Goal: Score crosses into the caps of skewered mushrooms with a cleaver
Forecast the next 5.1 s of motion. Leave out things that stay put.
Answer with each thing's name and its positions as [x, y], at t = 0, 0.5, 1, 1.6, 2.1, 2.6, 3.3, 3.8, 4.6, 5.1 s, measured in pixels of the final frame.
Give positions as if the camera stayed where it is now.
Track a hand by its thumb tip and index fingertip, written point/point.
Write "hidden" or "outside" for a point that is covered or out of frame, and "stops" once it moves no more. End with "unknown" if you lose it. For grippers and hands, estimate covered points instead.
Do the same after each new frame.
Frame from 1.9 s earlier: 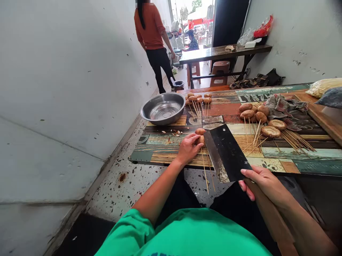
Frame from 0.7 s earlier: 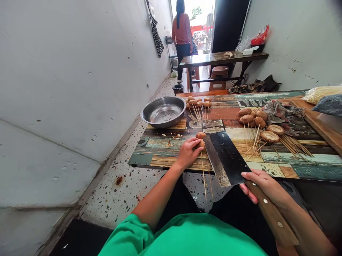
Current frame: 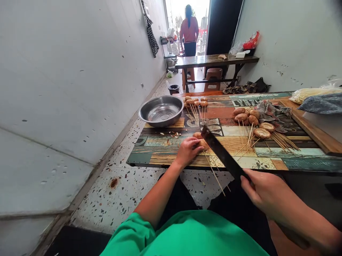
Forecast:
cleaver with wooden handle: [235, 171] [225, 170] [220, 167] [253, 169] [254, 162] [263, 171] [246, 163] [253, 168] [245, 165] [240, 160]
skewered pair of mushrooms: [202, 142] [200, 141] [199, 141] [203, 145] [205, 145] stops
left hand: [203, 148]/[202, 143] [199, 147]/[200, 145] [199, 146]/[200, 145] [201, 143]/[200, 141] [211, 124]/[215, 124] [177, 131]/[177, 130] [202, 137]/[202, 134] [208, 138]/[206, 137] [204, 141]/[207, 140] [204, 142]/[206, 141]
right hand: [241, 178]/[244, 186] [248, 189]/[239, 190] [242, 187]/[235, 189] [261, 181]/[267, 195] [259, 164]/[262, 178] [268, 174]/[270, 187] [249, 164]/[255, 176] [254, 170]/[260, 183] [244, 166]/[252, 176] [241, 159]/[248, 171]

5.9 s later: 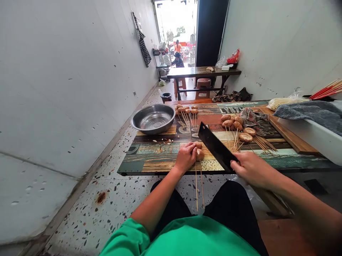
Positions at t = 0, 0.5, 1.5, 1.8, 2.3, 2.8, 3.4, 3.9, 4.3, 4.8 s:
cleaver with wooden handle: [227, 160] [216, 163] [212, 163] [213, 163] [212, 163] [204, 157] [243, 163] [243, 173] [235, 175] [231, 178]
left hand: [197, 148]/[199, 147] [200, 156]/[203, 152] [202, 161]/[203, 151] [202, 160]/[203, 151] [202, 160]/[204, 151] [202, 160]/[205, 150] [203, 147]/[197, 147] [210, 158]/[198, 152] [188, 154]/[194, 148] [196, 154]/[196, 149]
right hand: [232, 162]/[236, 170] [230, 178]/[227, 183] [232, 181]/[225, 185] [233, 180]/[226, 186] [231, 182]/[224, 186] [215, 173]/[210, 177] [246, 168]/[250, 180] [244, 175]/[248, 185] [238, 177]/[243, 189] [232, 180]/[237, 190]

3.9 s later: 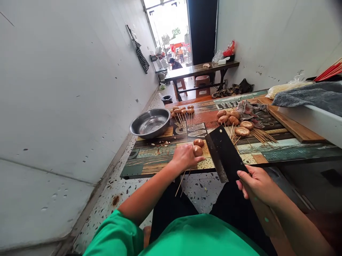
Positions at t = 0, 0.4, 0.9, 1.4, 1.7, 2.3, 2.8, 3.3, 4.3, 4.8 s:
cleaver with wooden handle: [234, 169] [225, 171] [222, 175] [222, 175] [215, 166] [205, 171] [205, 176] [206, 163] [235, 171] [232, 174]
skewered pair of mushrooms: [198, 149] [191, 151] [191, 152] [192, 152] [190, 151] [197, 150] [197, 150] [196, 151] [196, 151] [199, 150]
left hand: [204, 157]/[192, 151] [184, 154]/[190, 147] [191, 153]/[191, 149] [190, 154]/[191, 149] [191, 154]/[191, 149] [189, 155]/[190, 154] [188, 156]/[192, 152] [192, 156]/[190, 151] [175, 137]/[172, 134] [202, 157]/[202, 144]
right hand: [234, 171]/[240, 180] [228, 174]/[234, 185] [222, 177]/[229, 187] [223, 177]/[230, 186] [219, 168]/[226, 176] [224, 190]/[219, 187] [224, 194]/[218, 188] [219, 182]/[216, 182] [237, 174]/[240, 186] [236, 178]/[241, 188]

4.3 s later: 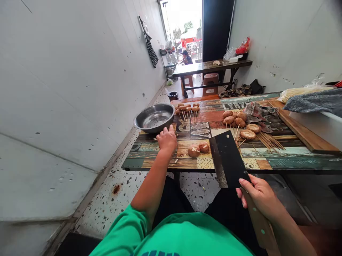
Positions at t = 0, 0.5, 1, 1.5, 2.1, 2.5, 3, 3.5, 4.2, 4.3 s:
cleaver with wooden handle: [236, 174] [233, 177] [230, 179] [225, 169] [212, 171] [212, 172] [207, 166] [235, 164] stops
left hand: [177, 134]/[175, 130] [203, 156]/[204, 143] [200, 151]/[201, 147] [201, 151]/[203, 148] [196, 152]/[197, 153] [197, 153]/[200, 151] [196, 152]/[197, 151] [203, 148]/[200, 146] [196, 136]/[194, 141] [188, 133]/[188, 138]
right hand: [237, 178]/[240, 190] [236, 181]/[240, 193] [232, 182]/[238, 193] [229, 171]/[234, 179] [230, 195]/[223, 185] [229, 195]/[223, 183] [220, 186]/[216, 181] [236, 174]/[239, 187] [232, 164]/[233, 173] [233, 166]/[234, 175]

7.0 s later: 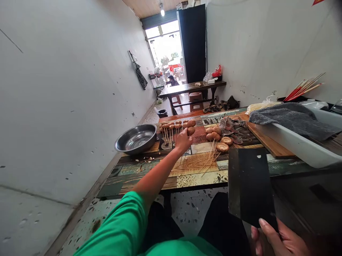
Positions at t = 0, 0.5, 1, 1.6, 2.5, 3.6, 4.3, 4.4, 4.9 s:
cleaver with wooden handle: hidden [196, 192] [187, 188] [190, 187] [185, 184] [183, 188] [196, 181] [198, 180] [201, 174]
skewered pair of mushrooms: [191, 129] [166, 161] [163, 161] [163, 160] [165, 162] stops
left hand: [189, 138]/[189, 131] [168, 165]/[170, 161] [170, 166]/[173, 161] [171, 166]/[172, 163] [171, 168]/[173, 166] [169, 168]/[172, 166] [174, 169]/[173, 164] stops

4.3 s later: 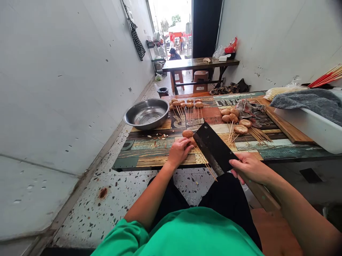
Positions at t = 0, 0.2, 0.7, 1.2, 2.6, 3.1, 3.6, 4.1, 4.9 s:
cleaver with wooden handle: [224, 158] [226, 158] [226, 152] [227, 156] [221, 154] [215, 147] [216, 146] [215, 143] [219, 141]
left hand: [192, 146]/[192, 142] [192, 146]/[192, 142] [193, 146]/[192, 142] [192, 145]/[192, 142] [190, 135]/[190, 130] [188, 135]/[189, 134] [189, 136]/[190, 136] stops
right hand: [229, 163]/[234, 170] [231, 162]/[237, 169] [230, 154]/[235, 158] [234, 155]/[244, 162] [224, 156]/[229, 162] [218, 150]/[223, 153] [218, 148]/[225, 153] [217, 143]/[223, 148] [220, 143]/[226, 147]

